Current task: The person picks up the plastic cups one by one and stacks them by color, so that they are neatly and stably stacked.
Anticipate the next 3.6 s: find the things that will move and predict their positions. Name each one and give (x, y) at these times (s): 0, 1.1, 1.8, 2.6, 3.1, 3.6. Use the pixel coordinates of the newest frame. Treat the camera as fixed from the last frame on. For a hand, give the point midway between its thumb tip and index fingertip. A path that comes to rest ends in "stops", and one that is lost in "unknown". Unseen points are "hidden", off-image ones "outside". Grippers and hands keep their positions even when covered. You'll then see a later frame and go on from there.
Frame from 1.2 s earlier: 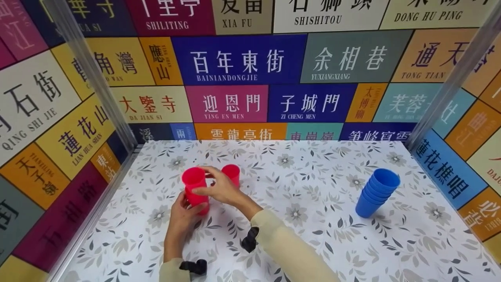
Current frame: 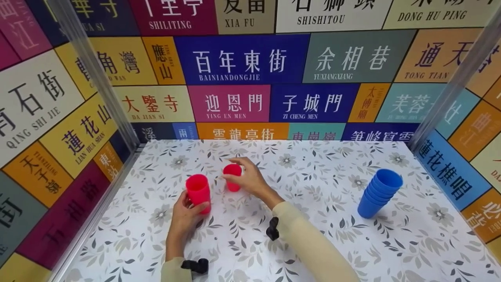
red plastic cup: (233, 177) (234, 177) (230, 166) (203, 160) (196, 169) (197, 178)
right hand: (231, 164) (238, 170) (234, 157) (207, 153) (200, 161) (200, 169)

